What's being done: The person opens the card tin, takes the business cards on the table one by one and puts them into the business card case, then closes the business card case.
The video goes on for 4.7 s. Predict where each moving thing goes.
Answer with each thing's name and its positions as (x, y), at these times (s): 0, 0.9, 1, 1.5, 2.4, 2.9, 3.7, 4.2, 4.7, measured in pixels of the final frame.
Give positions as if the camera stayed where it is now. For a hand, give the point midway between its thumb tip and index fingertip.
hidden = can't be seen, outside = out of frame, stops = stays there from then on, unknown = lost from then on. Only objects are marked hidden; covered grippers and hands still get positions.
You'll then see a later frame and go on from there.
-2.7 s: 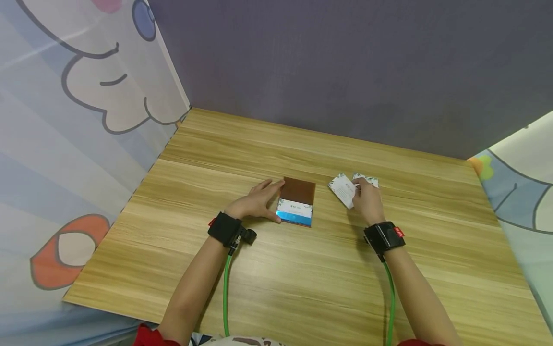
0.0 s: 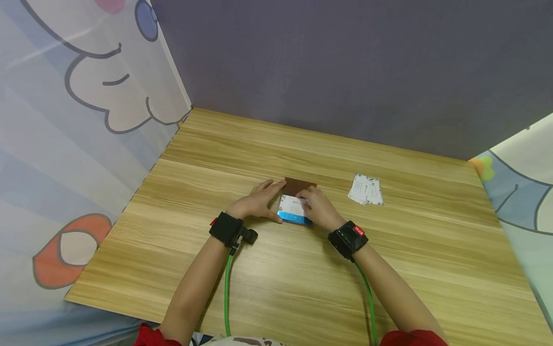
white business card: (365, 190) (365, 190) (365, 190) (365, 190) (361, 188) (362, 186) (361, 186) (358, 186) (356, 184)
right hand: (300, 204) (299, 207) (299, 206) (329, 190) (365, 191) stops

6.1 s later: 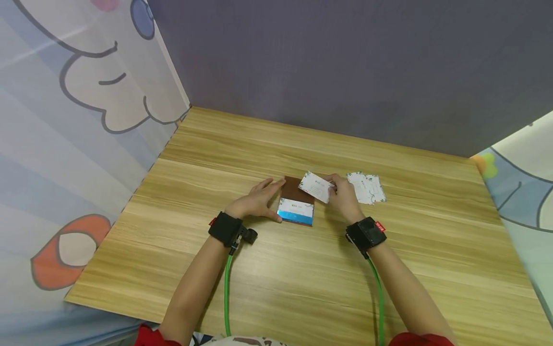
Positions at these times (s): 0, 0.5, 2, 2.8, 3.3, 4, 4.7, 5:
white business card: (316, 187) (303, 192) (296, 206) stops
right hand: (330, 184) (314, 189) (303, 207) (308, 201) (330, 191) (362, 188) stops

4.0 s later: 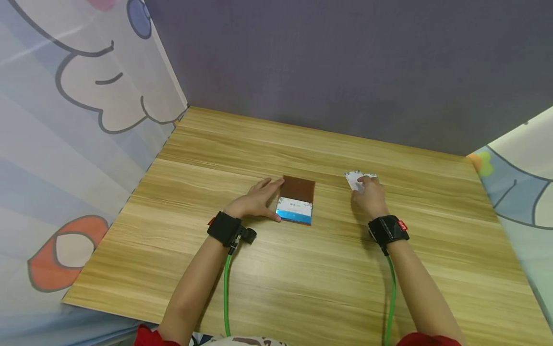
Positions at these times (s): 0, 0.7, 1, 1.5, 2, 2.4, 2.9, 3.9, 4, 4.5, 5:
white business card: (359, 184) (358, 184) (358, 184) (356, 185) (353, 186) (348, 184) (328, 184) (298, 193) (297, 195) (294, 202) (293, 204)
right hand: (361, 187) (364, 186) (364, 187) (365, 189) (366, 184) (362, 180) (340, 179) (307, 188) (307, 189) (301, 198) (299, 204)

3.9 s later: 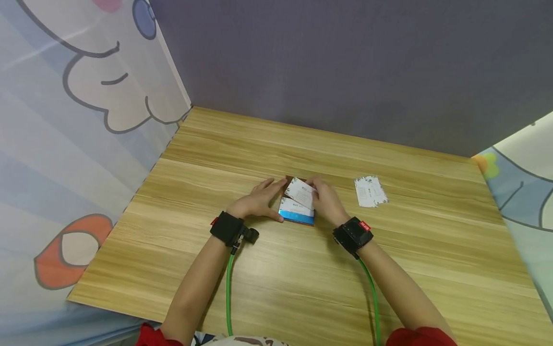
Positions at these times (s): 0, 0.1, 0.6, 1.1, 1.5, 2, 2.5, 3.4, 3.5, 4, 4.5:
white business card: (301, 193) (300, 195) (297, 202) (296, 205) stops
white business card: (371, 191) (371, 191) (371, 191) (371, 191) (371, 191) (371, 191) (371, 191) (367, 190) (366, 189) (346, 190) (332, 192)
right hand: (310, 189) (310, 190) (304, 198) (301, 204) (300, 207) (306, 201) (341, 188) (373, 195) (371, 196) (352, 197) (335, 200)

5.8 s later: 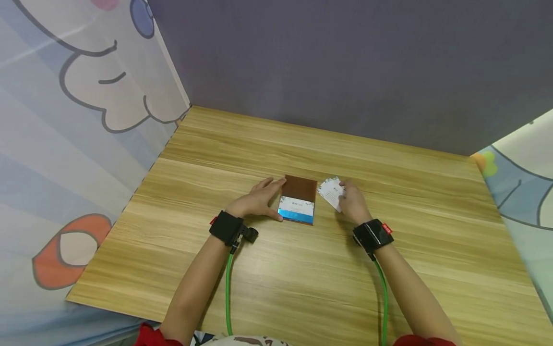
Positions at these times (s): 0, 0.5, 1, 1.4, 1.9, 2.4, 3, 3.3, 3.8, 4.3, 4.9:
white business card: (333, 193) (336, 189) (319, 190) (306, 192) (298, 195) (295, 201) (295, 205) stops
right hand: (343, 191) (349, 186) (332, 186) (316, 187) (306, 190) (303, 200) (302, 204) (301, 204) (308, 197) (334, 191) (343, 194)

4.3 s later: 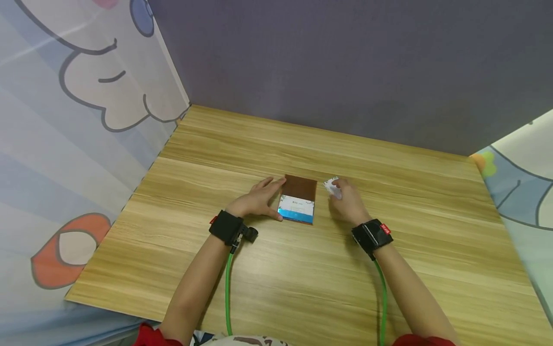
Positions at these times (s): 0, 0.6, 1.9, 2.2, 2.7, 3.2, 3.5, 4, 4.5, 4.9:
white business card: (334, 188) (336, 189) (337, 189) (335, 186) (318, 187) (304, 188) (299, 191) (296, 197) (294, 202) (294, 205)
right hand: (334, 191) (343, 194) (351, 186) (349, 182) (331, 183) (316, 185) (310, 187) (305, 192) (301, 201) (301, 205)

